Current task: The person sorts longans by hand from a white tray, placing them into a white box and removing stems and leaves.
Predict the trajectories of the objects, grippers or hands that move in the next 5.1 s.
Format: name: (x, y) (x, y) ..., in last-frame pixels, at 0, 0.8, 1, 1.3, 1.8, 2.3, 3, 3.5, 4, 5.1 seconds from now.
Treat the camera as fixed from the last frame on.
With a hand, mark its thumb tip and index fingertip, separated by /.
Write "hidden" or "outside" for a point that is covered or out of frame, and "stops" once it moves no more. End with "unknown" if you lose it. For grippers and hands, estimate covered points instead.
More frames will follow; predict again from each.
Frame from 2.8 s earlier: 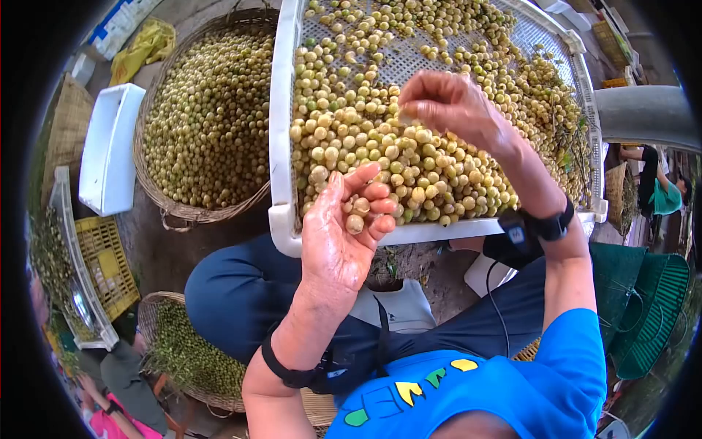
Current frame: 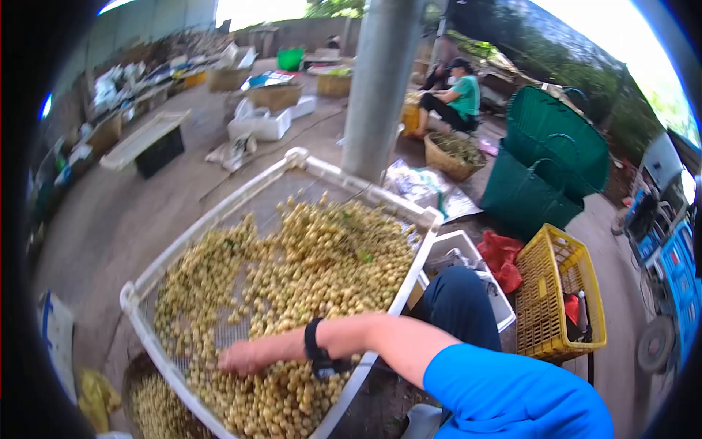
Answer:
right hand: (241, 373)/(229, 370) (240, 362)/(237, 364) (239, 360)/(236, 363) (270, 404)/(272, 402) (236, 378)/(224, 385) (250, 380)/(245, 375) (237, 350)/(220, 350) (234, 358)/(217, 343) (243, 363)/(230, 358) (272, 419)/(271, 421)

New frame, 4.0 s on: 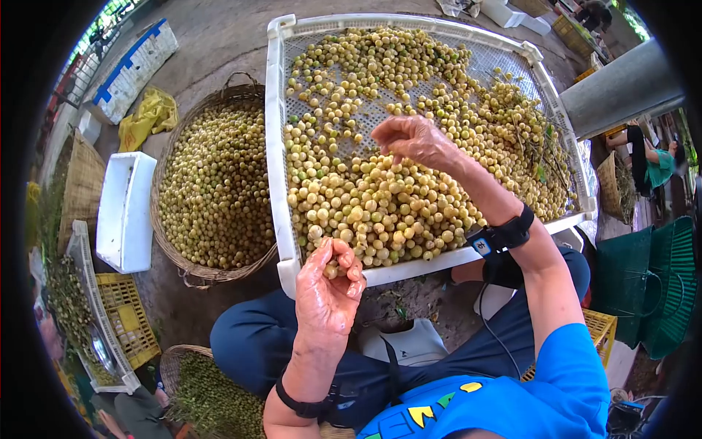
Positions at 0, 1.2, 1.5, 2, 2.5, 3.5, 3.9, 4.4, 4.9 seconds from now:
handful of yellow longans: hidden (321, 274) (321, 269) (333, 269) (349, 272) (343, 274) (345, 270) (351, 262) (354, 264)
right hand: (384, 150)/(373, 136) (380, 226)/(373, 228) (352, 167)/(351, 165) (362, 220)/(358, 212) (402, 172)/(397, 157) (396, 121)/(395, 109) (431, 137)/(427, 123) (432, 150)/(428, 139) (415, 105)/(418, 101)

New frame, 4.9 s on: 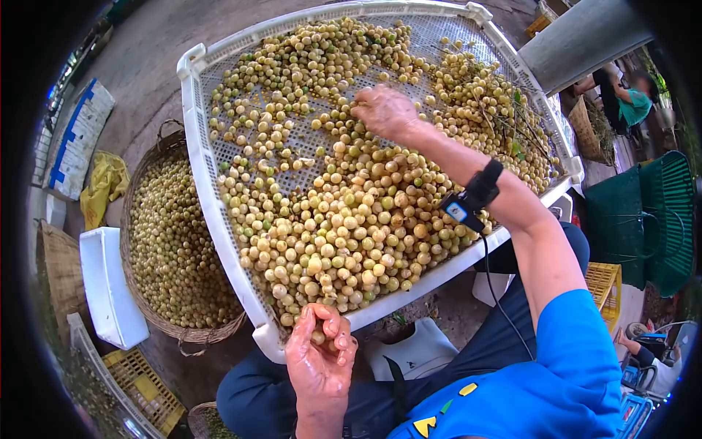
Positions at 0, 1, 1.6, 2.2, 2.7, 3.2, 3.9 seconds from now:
handful of yellow longans: (321, 337) (317, 342) (318, 347) (302, 338) hidden hidden hidden
yellow longan: hidden hidden hidden (293, 237) (314, 315) (329, 319) (318, 315)
left hand: (304, 311)/(320, 315) (301, 314)/(319, 321) (303, 316)/(321, 326) (278, 305)/(299, 302) (323, 315)/(325, 312) (325, 315)/(330, 312) (310, 312)/(318, 306)
right hand: (354, 110)/(357, 102) (304, 115)/(306, 108) (253, 197)/(242, 182) (306, 239)/(273, 199) (330, 312)/(268, 288) (338, 323)/(272, 268) (325, 329)/(287, 259)

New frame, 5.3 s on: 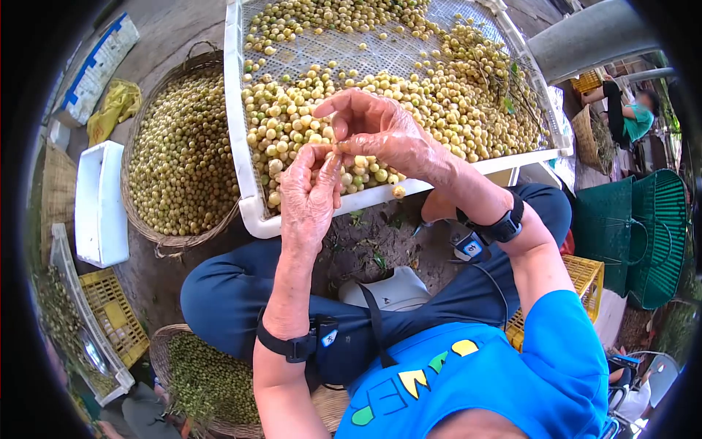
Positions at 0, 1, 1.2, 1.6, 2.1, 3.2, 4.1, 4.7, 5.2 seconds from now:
handful of yellow longans: hidden hidden hidden hidden hidden hidden (295, 191) (367, 194) (604, 241)
left hand: (336, 153)/(341, 159) (316, 156)/(318, 153) (311, 160)/(309, 145) (305, 157)/(311, 154) (341, 165)/(350, 160) (307, 153)/(322, 154) (258, 155)/(305, 149) (348, 196)/(366, 151) (305, 142)/(311, 140)
right hand: (343, 145)/(322, 116) (406, 192)/(403, 174) (411, 160)/(407, 137) (345, 195)/(354, 183) (352, 166)/(362, 173) (373, 125)/(370, 113) (382, 228)/(376, 221) (351, 166)/(332, 173) (611, 228)/(606, 224)

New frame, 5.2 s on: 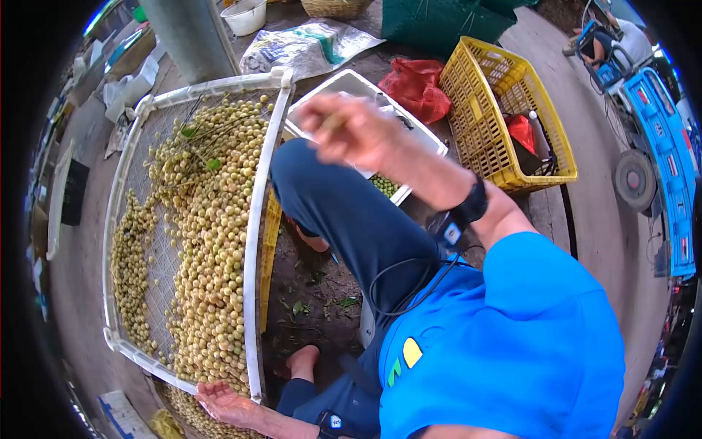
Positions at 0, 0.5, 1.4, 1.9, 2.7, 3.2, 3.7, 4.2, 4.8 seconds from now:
left hand: (195, 397)/(199, 384) (201, 381)/(203, 374) (187, 399)/(192, 396) (184, 404)/(191, 400) (187, 409)/(192, 405) (196, 409)/(195, 397) (194, 404)/(198, 399) stops
right hand: (315, 105)/(304, 120) (340, 129)/(345, 125) (156, 229)/(157, 228) (153, 288)/(153, 282) (162, 363)/(158, 364) (179, 402)/(176, 393) (157, 356)/(148, 347) (134, 292)/(125, 282) (170, 336)/(165, 332)

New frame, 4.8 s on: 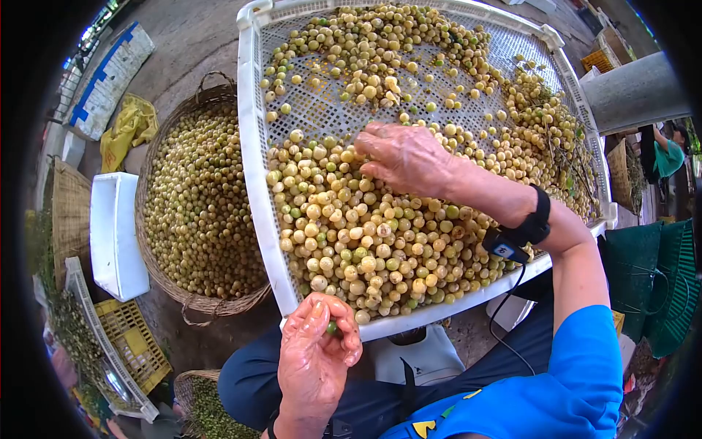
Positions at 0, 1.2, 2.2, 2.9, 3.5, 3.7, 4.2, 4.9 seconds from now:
small green longan: (331, 327) (336, 343) (336, 340) (339, 337) (338, 338) (343, 336) (347, 338) (371, 337)
pale longan: hidden hidden hidden hidden hidden hidden (467, 159) (412, 257)
left hand: (315, 303)/(335, 314) (324, 315)/(343, 318) (324, 309)/(340, 321) (326, 309)/(343, 317) (325, 311)/(344, 320) (330, 307)/(348, 316) (336, 309)/(352, 318) (321, 309)/(369, 294)
right hand: (367, 162)/(366, 147) (453, 368)/(433, 362) (483, 152)/(477, 161) (460, 127)/(458, 132) (513, 138)/(502, 142) (468, 144)/(463, 151) (475, 157)/(467, 165) (383, 400)/(330, 347)

